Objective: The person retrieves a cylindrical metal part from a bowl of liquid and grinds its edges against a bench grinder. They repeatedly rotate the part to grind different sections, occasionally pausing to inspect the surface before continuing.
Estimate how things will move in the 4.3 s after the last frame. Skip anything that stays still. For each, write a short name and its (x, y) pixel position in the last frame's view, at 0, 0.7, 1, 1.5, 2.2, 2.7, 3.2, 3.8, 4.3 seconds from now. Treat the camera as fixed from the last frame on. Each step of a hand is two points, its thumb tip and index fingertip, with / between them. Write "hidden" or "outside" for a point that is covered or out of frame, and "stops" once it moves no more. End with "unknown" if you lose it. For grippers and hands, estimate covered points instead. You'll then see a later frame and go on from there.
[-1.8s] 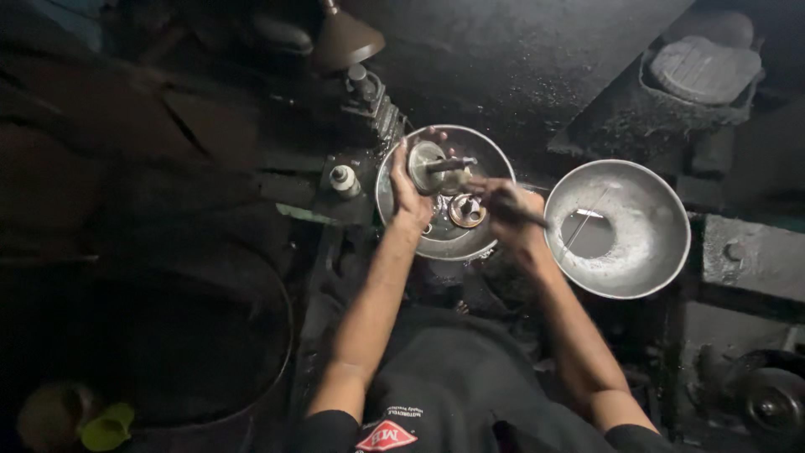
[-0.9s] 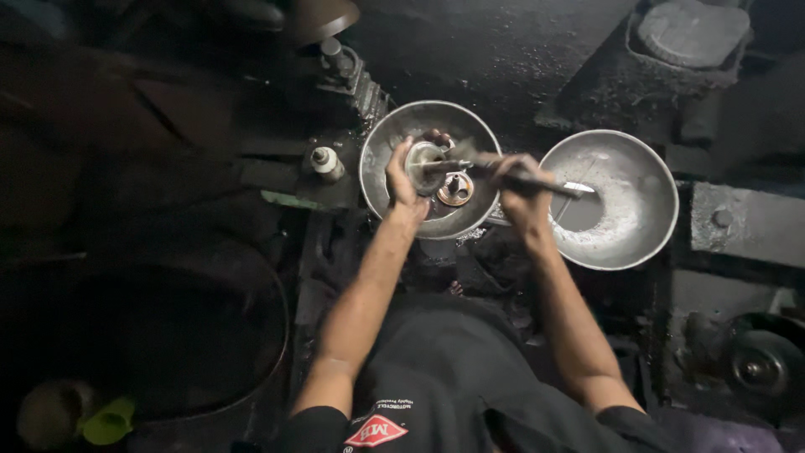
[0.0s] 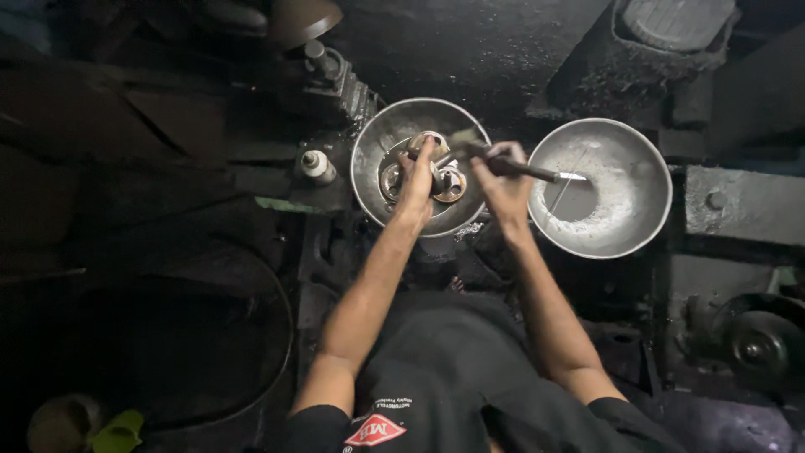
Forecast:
dark-handled cleaning brush: (501, 160) (481, 188) (483, 177) (476, 185) (517, 201) (477, 217) (485, 205) (469, 135) (464, 173)
metal crankshaft half with shaft: (430, 170) (434, 176) (434, 177) (436, 195) (436, 171) (437, 190) (399, 198) (410, 204) (396, 194)
metal crankshaft half with pin hole: (449, 185) (449, 185) (449, 185) (449, 185) (449, 185) (449, 185) (449, 185) (449, 185) (422, 163)
left hand: (429, 135)/(402, 149) (420, 146)/(436, 142) (419, 148)/(445, 150) (432, 162)/(429, 163) (397, 142)/(440, 144) (401, 153)/(445, 164) (400, 195)/(395, 169) (411, 210)/(397, 178) (419, 214)/(402, 187)
right hand: (469, 162)/(484, 157) (456, 189)/(467, 184) (460, 185)/(468, 177) (449, 193)/(459, 182) (491, 191)/(496, 189) (456, 206)/(467, 203) (465, 204)/(472, 197) (476, 125)/(476, 118) (424, 159)/(444, 156)

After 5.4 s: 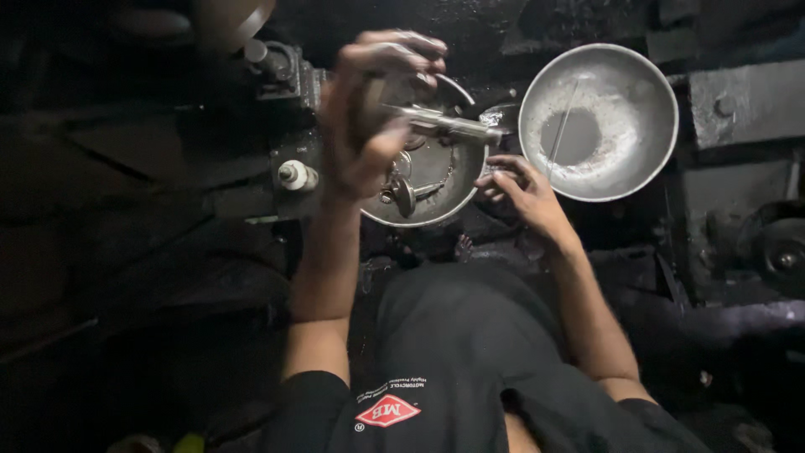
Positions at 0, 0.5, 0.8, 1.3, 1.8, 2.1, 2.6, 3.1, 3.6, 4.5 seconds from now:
metal crankshaft half with pin hole: (384, 113) (416, 178) (421, 188) (489, 228) (513, 318) (577, 335) (618, 320) (633, 320) (623, 307) (604, 318)
left hand: (397, 128)/(406, 76) (410, 166)/(413, 144) (401, 217)/(405, 169) (452, 191)/(466, 213) (495, 284)/(510, 304) (533, 301)/(542, 316) (589, 314)/(593, 306) (608, 311)/(609, 312) (597, 303)/(594, 300) (576, 316)/(586, 307)
right hand: (498, 173)/(491, 157) (489, 238)/(484, 229) (474, 258)/(467, 251) (501, 287)/(493, 279) (551, 332)/(566, 315) (557, 345)/(572, 320) (592, 322)/(604, 312) (620, 317)/(632, 314) (612, 309)/(620, 310) (582, 317)/(588, 307)

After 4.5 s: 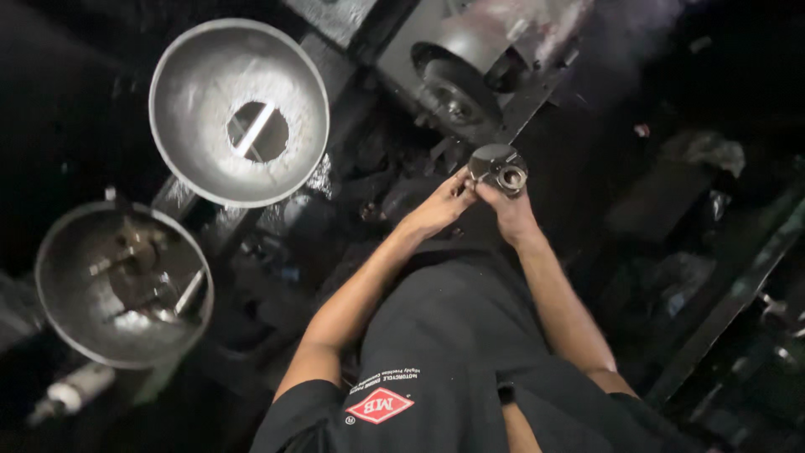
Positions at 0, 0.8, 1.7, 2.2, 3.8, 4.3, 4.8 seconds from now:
metal crankshaft half with pin hole: (497, 171) (511, 154) (528, 165) (533, 137) hidden hidden (522, 203)
left hand: (480, 188)/(487, 160) (496, 175)/(500, 165) (512, 187)/(515, 169) (518, 143)/(520, 135) (520, 225)/(509, 221) unknown
right hand: (482, 187)/(484, 165) (499, 173)/(493, 162) (532, 192)/(515, 174) (525, 153)/(517, 139) unknown

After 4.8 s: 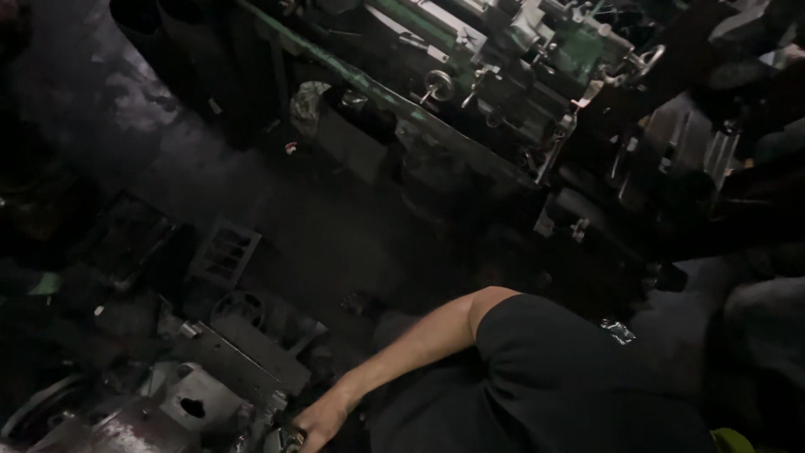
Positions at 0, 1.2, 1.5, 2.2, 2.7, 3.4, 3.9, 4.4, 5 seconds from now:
metal crankshaft half with pin hole: (284, 440) (239, 432) (243, 420) (255, 424) outside (231, 428) (251, 442) (224, 433) (212, 447)
left hand: (314, 422)/(313, 422) outside/(237, 433) (247, 433)/(253, 409) outside/(236, 442) outside (230, 443)/(240, 425) outside/(216, 447) outside/(234, 419) outside/(224, 422)
right hand: outside (253, 429)/(248, 436) (247, 428)/(244, 435) (281, 418)/(256, 407) outside (236, 427)/(234, 435) (284, 447)/(255, 421) (235, 450)/(226, 444) outside/(214, 450)

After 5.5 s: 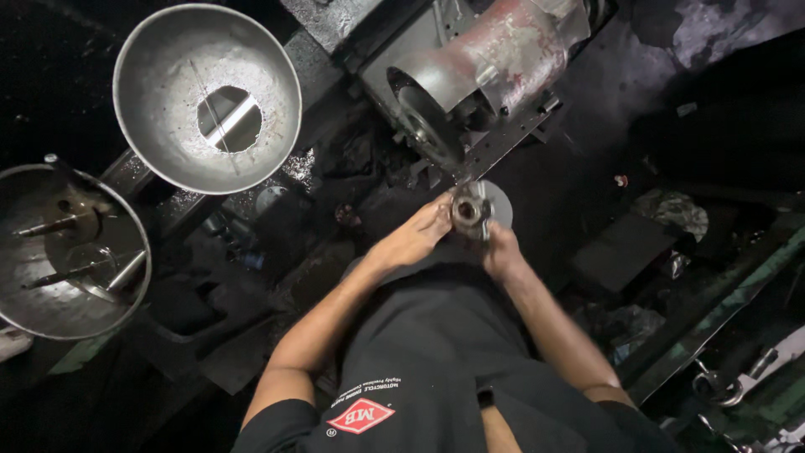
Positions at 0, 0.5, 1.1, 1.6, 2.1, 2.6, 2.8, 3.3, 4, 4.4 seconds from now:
metal crankshaft half with pin hole: (479, 210) (465, 176) (462, 183) (463, 168) (469, 157) (472, 173) (474, 175) (462, 162) (473, 174) (459, 157)
left hand: (448, 213)/(470, 195) (438, 170)/(446, 181) (453, 197)/(454, 184) (445, 191)/(451, 185) (449, 175)/(458, 167) (451, 183)/(460, 171) (451, 184)/(460, 172) (444, 174)/(453, 169) (450, 183)/(461, 171) (441, 167)/(452, 165)
right hand: (488, 218)/(466, 203) (504, 163)/(455, 167) (494, 185)/(470, 191) (469, 185)/(464, 165) (466, 173)/(468, 146) (462, 195)/(479, 158) (461, 196)/(478, 158) (459, 176)/(465, 148) (459, 196)/(475, 160) (457, 175)/(473, 140)

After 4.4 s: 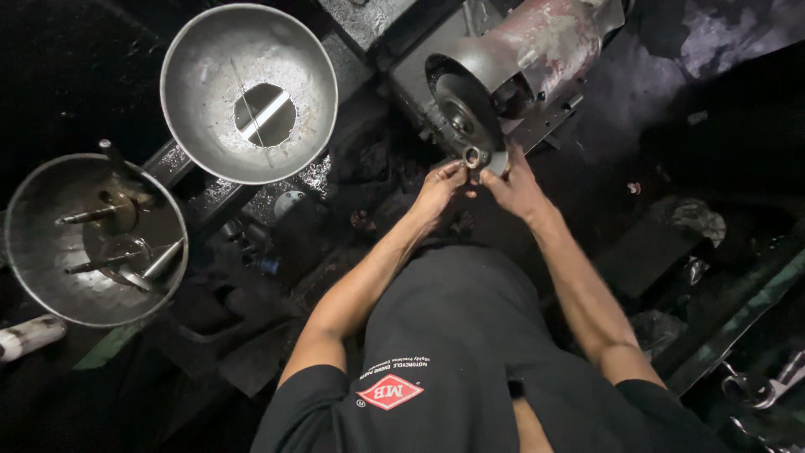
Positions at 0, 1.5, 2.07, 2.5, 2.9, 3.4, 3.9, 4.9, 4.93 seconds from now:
metal crankshaft half with pin hole: (485, 159) (485, 164) (493, 167) (516, 195) (490, 167) (493, 153) (492, 151) (462, 164) (461, 168)
left hand: (468, 168)/(478, 166) (471, 173)/(479, 165) (484, 161)/(484, 165) (481, 206)/(489, 184) (469, 181)/(474, 168) (474, 166)/(480, 157) (472, 164)/(476, 154) (449, 186)/(447, 164) (447, 190)/(445, 166)
right hand: (485, 176)/(499, 141) (487, 182)/(481, 162) (496, 188)/(479, 163) (512, 227)/(497, 203) (483, 187)/(477, 179) (484, 186)/(478, 173) (482, 182)/(476, 168) (461, 197)/(454, 185) (459, 200)/(453, 187)

